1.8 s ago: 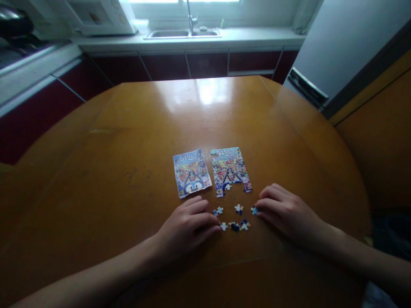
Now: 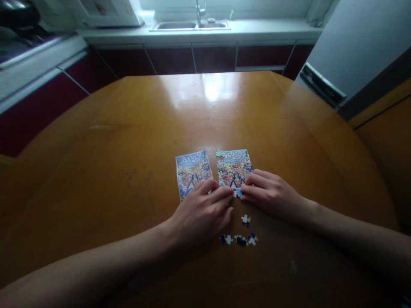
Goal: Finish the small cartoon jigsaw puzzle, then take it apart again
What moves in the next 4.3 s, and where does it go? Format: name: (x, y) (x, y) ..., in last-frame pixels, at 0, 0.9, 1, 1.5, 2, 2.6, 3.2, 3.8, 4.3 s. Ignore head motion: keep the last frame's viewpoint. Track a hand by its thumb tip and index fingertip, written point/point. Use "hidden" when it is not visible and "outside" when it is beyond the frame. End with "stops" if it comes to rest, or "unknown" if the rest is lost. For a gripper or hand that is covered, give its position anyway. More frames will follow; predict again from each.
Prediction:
left hand: (231, 209)/(232, 204) (231, 206)/(234, 200) (230, 205)/(234, 198) (229, 203)/(234, 195) (216, 204)/(224, 200) (215, 220)/(219, 223) (217, 221)/(218, 222) (222, 228)/(220, 228) (221, 230)/(222, 227)
right hand: (244, 198)/(245, 197) (246, 200)/(245, 198) (247, 198)/(245, 198) (248, 201)/(243, 197) (277, 156)/(266, 168) (269, 155)/(262, 167) (268, 156)/(262, 169) stops

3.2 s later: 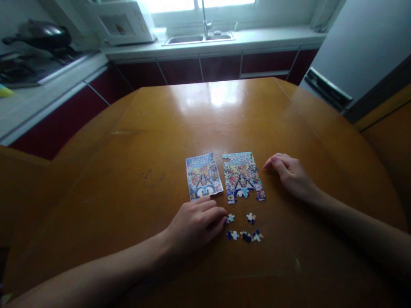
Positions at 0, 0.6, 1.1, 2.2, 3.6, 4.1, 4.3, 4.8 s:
left hand: (224, 217)/(225, 219) (229, 224)/(227, 224) (228, 225)/(229, 223) (225, 216)/(225, 223) (230, 223)/(227, 229) (228, 239)/(233, 235) (228, 238)/(231, 235) (237, 233)/(239, 231)
right hand: (272, 157)/(266, 170) (271, 158)/(266, 171) (270, 159)/(265, 171) (249, 246)/(256, 235) (249, 239)/(254, 242) (257, 225)/(259, 231) (269, 210)/(268, 215) (249, 239)/(249, 244)

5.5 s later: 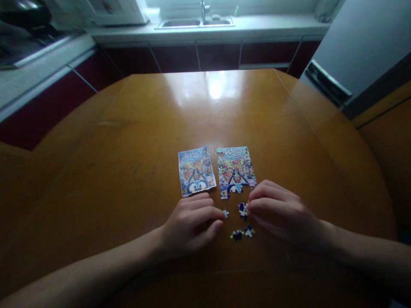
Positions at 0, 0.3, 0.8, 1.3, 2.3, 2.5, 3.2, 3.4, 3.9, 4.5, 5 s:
white and navy puzzle piece: (242, 208) (240, 212) (234, 222) (232, 227) (243, 187) stops
left hand: (219, 222)/(226, 222) (226, 216)/(232, 208) (229, 227)/(243, 222) (239, 244)/(230, 229) (236, 207)/(240, 194) (236, 208)/(240, 194) (236, 207)/(240, 195) (236, 205)/(239, 194) (233, 199)/(240, 189) (232, 210)/(242, 189) (217, 213)/(216, 208)
right hand: (254, 213)/(249, 216) (251, 214)/(246, 214) (244, 225)/(244, 227) (243, 238)/(237, 240) (254, 193)/(249, 195) (253, 192)/(248, 195) (252, 196)/(248, 195) (257, 187)/(252, 189) (253, 190)/(248, 192) (266, 172)/(254, 170) (272, 164)/(258, 167)

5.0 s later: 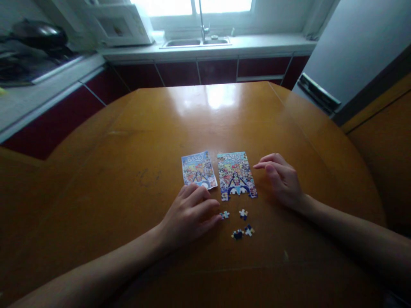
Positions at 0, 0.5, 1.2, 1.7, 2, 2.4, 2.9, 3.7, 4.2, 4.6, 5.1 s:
dark navy puzzle piece: (238, 234) (238, 234) (238, 235) (237, 233) (240, 212) (240, 199) stops
left hand: (218, 214)/(217, 209) (221, 219)/(224, 215) (238, 243)/(233, 232) (232, 234)/(233, 233) (236, 212)/(236, 211) (239, 201)/(240, 199) (231, 199)/(234, 199) (231, 200)/(235, 199) (226, 197)/(236, 192) (235, 203)/(242, 197) (247, 259)/(244, 247)
right hand: (267, 167)/(255, 170) (267, 166)/(255, 172) (263, 185)/(251, 186) (257, 201)/(249, 198) (247, 218)/(246, 217) (246, 205)/(246, 207) (245, 200)/(243, 202) (247, 201)/(245, 202) (261, 178)/(256, 183) stops

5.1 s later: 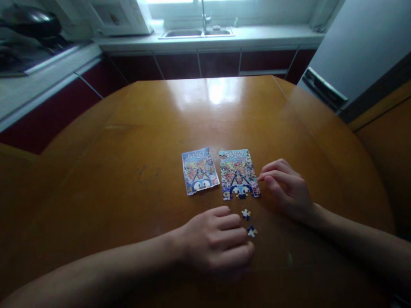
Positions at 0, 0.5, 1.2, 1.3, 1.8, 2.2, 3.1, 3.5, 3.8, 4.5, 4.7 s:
cream and navy puzzle piece: (246, 214) (246, 214) (246, 215) (246, 214) (255, 194) (256, 194) (256, 195) (257, 194) (256, 194) (234, 194) (234, 194)
left hand: (251, 262)/(248, 249) (229, 217)/(229, 216) (227, 207)/(229, 209) (226, 208)/(229, 209) (226, 209)/(230, 209) (227, 209)/(230, 211) (233, 222)/(233, 223) (239, 239)/(236, 238) (241, 244)/(235, 244) (239, 248)/(233, 245) (239, 247)/(233, 246)
right hand: (267, 179)/(261, 184) (267, 183)/(260, 182) (253, 215)/(251, 217) (253, 214)/(254, 218) (256, 196)/(255, 196) (255, 196)/(254, 196) (255, 197)/(254, 197) (255, 197)/(254, 197) (254, 197)/(253, 197) (239, 197)/(238, 199) (238, 197)/(238, 199)

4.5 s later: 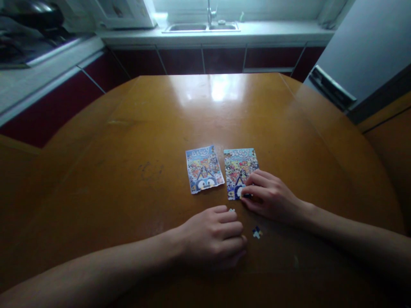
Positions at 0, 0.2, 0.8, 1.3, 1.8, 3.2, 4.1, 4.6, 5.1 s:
white, navy and orange puzzle piece: (257, 232) (257, 232) (257, 232) (257, 232) (257, 232) (256, 194) stops
left hand: (245, 250)/(239, 247) (245, 249)/(239, 247) (233, 208)/(239, 200) (233, 206)/(238, 200) (231, 207)/(241, 198) (233, 204)/(236, 204) (240, 212)/(248, 201) (250, 208)/(260, 195) (237, 196)/(244, 192)
right hand: (245, 197)/(244, 199) (244, 197)/(244, 199) (248, 199)/(244, 199) (254, 190)/(247, 188) (273, 198)/(266, 199) (263, 197)/(262, 196) (266, 195)/(259, 196) (267, 194)/(258, 199) (269, 190)/(261, 196)

